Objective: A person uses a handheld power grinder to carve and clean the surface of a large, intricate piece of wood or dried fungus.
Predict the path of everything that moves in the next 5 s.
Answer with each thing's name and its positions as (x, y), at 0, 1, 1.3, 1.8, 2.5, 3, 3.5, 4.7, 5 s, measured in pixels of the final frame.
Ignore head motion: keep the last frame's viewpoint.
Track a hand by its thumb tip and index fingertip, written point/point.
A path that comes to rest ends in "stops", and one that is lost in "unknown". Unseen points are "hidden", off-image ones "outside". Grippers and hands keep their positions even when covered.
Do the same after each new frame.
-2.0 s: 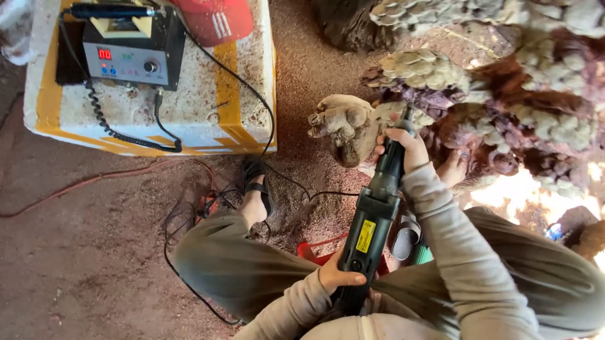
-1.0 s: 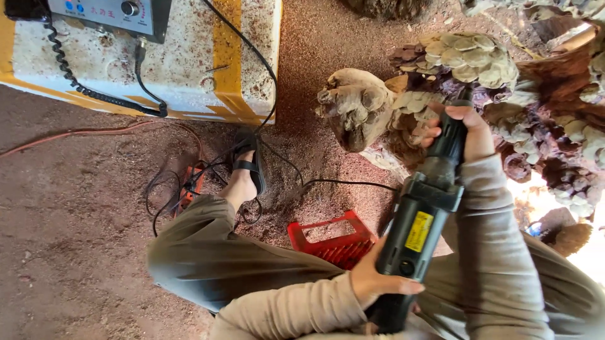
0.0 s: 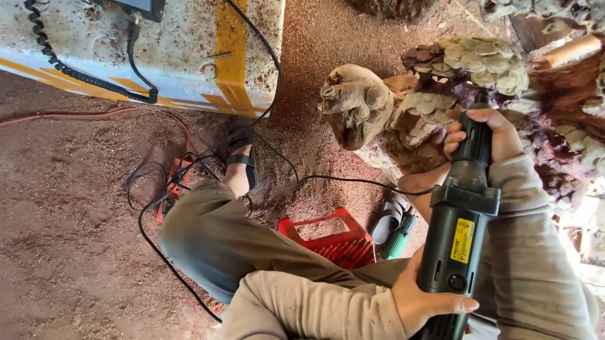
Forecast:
black handheld power grinder: (463, 208) (460, 221) (467, 216) (490, 217) (504, 221) (499, 217) (495, 223) (488, 237) (490, 232)
left hand: (472, 303)/(456, 254) (458, 313)/(447, 255) (472, 313)/(457, 260) (509, 323)/(485, 266) (532, 327)/(500, 266) (523, 319)/(493, 253) (518, 329)/(490, 263) outside/(475, 272) outside/(481, 276)
right hand: (469, 114)/(449, 115) (478, 127)/(453, 117) (480, 121)/(454, 117) (486, 122)/(457, 119) (492, 125)/(464, 123) (489, 122)/(462, 121) (489, 127)/(480, 130) (492, 136)/(472, 125) (490, 133)/(471, 125)

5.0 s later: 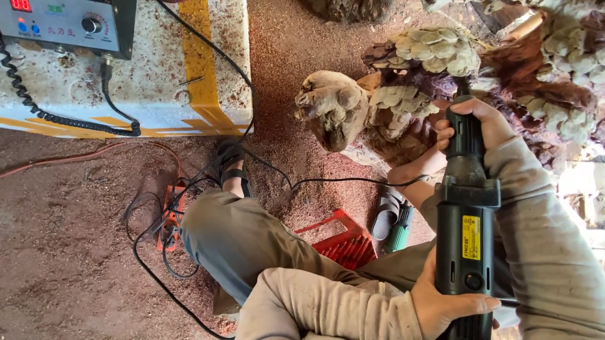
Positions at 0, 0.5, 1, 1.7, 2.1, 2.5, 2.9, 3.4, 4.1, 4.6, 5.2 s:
black handheld power grinder: (467, 203) (481, 194) (475, 184) (435, 207) (393, 196) (396, 184) (402, 172) (399, 173) (371, 192) (383, 192) (388, 191)
left hand: (493, 304)/(466, 247) (518, 300)/(486, 243) (509, 289)/(486, 245) (446, 307)/(424, 260) (389, 281)/(383, 239) (393, 271)/(374, 229) (410, 266)/(383, 229) (401, 268)/(358, 226) (367, 251)/(353, 212) (374, 254)/(369, 221) (392, 268)/(360, 227)
right hand: (453, 110)/(436, 105) (455, 103)/(455, 110) (454, 96)/(455, 102) (433, 115)/(416, 110) (417, 107)/(411, 98) (422, 96)/(418, 91) (430, 88)/(420, 83) (435, 86)/(419, 81) (394, 110)/(402, 98) (408, 107)/(405, 100) (414, 98)/(405, 104)

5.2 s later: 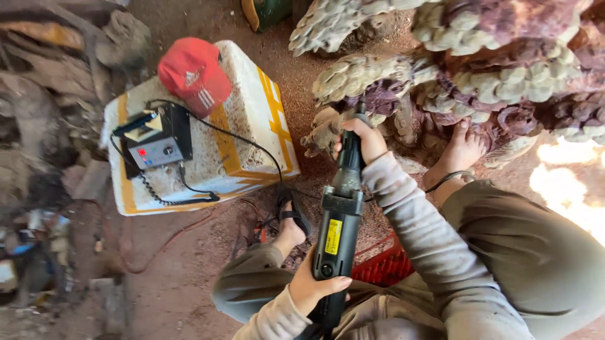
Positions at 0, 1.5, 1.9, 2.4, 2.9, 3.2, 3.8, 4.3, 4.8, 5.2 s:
black handheld power grinder: (341, 209) (344, 199) (336, 226) (354, 214) (360, 205) (358, 207) (356, 197) (369, 187) (369, 181) (362, 186)
left hand: (349, 278)/(337, 244) (363, 280)/(332, 244) (343, 296)/(323, 260) (365, 275)/(364, 243) (363, 265)/(367, 238) (359, 265)/(367, 238) (362, 264)/(369, 238) (363, 261)/(386, 240) (350, 255)/(384, 236) (347, 262)/(377, 245)
right hand: (342, 125)/(341, 130) (347, 108)/(343, 118) (331, 143)/(335, 144) (332, 140)/(346, 133) (345, 131)/(352, 133) (346, 134)/(352, 140) (338, 124)/(344, 129) (350, 119)/(359, 122) (352, 117)/(360, 120) (347, 119)/(358, 120)

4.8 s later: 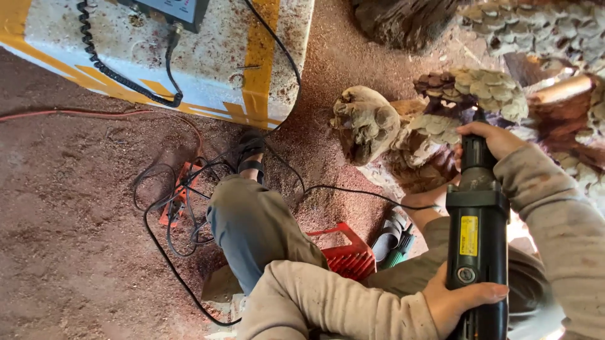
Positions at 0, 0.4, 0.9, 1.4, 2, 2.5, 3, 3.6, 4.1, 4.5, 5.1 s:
black handheld power grinder: (476, 207) (469, 209) (428, 215) (419, 195) (405, 176) (396, 168) (396, 171) (374, 196) (367, 183) (367, 188) (367, 192)
left hand: (501, 288)/(487, 269) (495, 294)/(482, 275) (434, 295)/(420, 271) (412, 264)/(407, 248) (401, 244)/(381, 224) (380, 228)/(359, 207) (381, 234)/(360, 212) (353, 260)/(345, 226) (336, 244)/(332, 212) (333, 244)/(328, 208) (337, 251)/(332, 216)
right hand: (457, 129)/(458, 136) (456, 129)/(458, 136) (437, 133)/(436, 139) (438, 122)/(437, 128) (422, 106)/(428, 114) (434, 103)/(429, 110) (441, 104)/(434, 126) (414, 125)/(416, 130) (416, 115)/(409, 123) (418, 117)/(416, 126) (417, 114)/(414, 127)

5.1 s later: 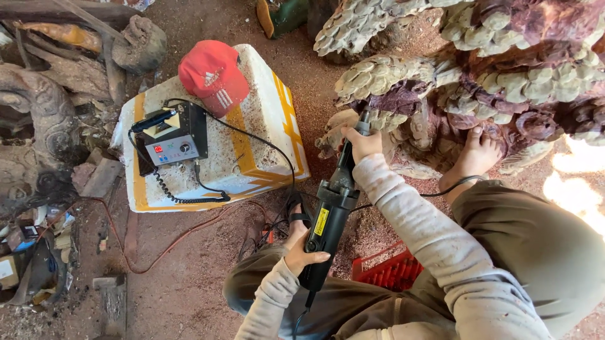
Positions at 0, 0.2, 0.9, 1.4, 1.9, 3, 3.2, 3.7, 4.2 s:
black handheld power grinder: (336, 201) (337, 200) (357, 208) (394, 216) (389, 206) (398, 201) (397, 199) (395, 200) (385, 197)
left hand: (334, 260)/(328, 232) (335, 261)/(329, 233) (361, 262)/(352, 235) (410, 275)/(407, 243) (396, 266)/(399, 241) (407, 257)/(397, 227) (405, 257)/(395, 228) (405, 255)/(392, 227) (394, 252)/(382, 221)
right hand: (331, 125)/(349, 131) (331, 128)/(348, 133) (345, 134)/(362, 130) (364, 142)/(379, 138) (367, 133)/(376, 134) (383, 127)/(397, 122) (382, 124)/(394, 121) (380, 123)/(395, 119) (372, 125)/(388, 120)

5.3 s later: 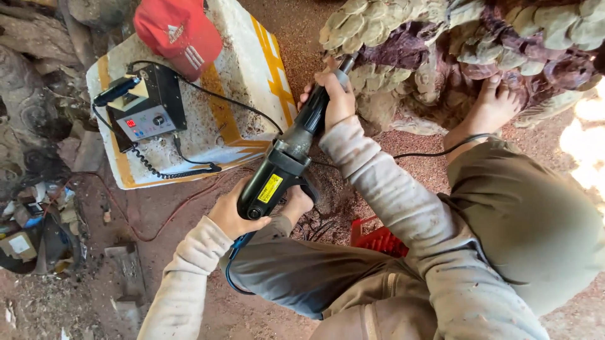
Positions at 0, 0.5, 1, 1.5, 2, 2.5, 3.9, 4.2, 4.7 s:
black handheld power grinder: (286, 163) (289, 162) (289, 162) (290, 163) (290, 166) (307, 172) (383, 171) (376, 173) (360, 166)
left hand: (271, 218)/(259, 175) (272, 217)/(260, 173) (275, 220)/(263, 175) (276, 219)/(265, 176) (280, 223)/(265, 182) (305, 231)/(287, 195) (394, 245)/(399, 218) (381, 243)/(391, 213) (349, 239)/(366, 206)
right hand: (314, 75)/(322, 73) (317, 75)/(329, 71) (316, 76)/(330, 70) (316, 77)/(330, 67) (314, 81)/(326, 76) (319, 90)/(327, 86) (350, 96)/(360, 97) (348, 99)/(357, 100) (341, 90)/(346, 94)

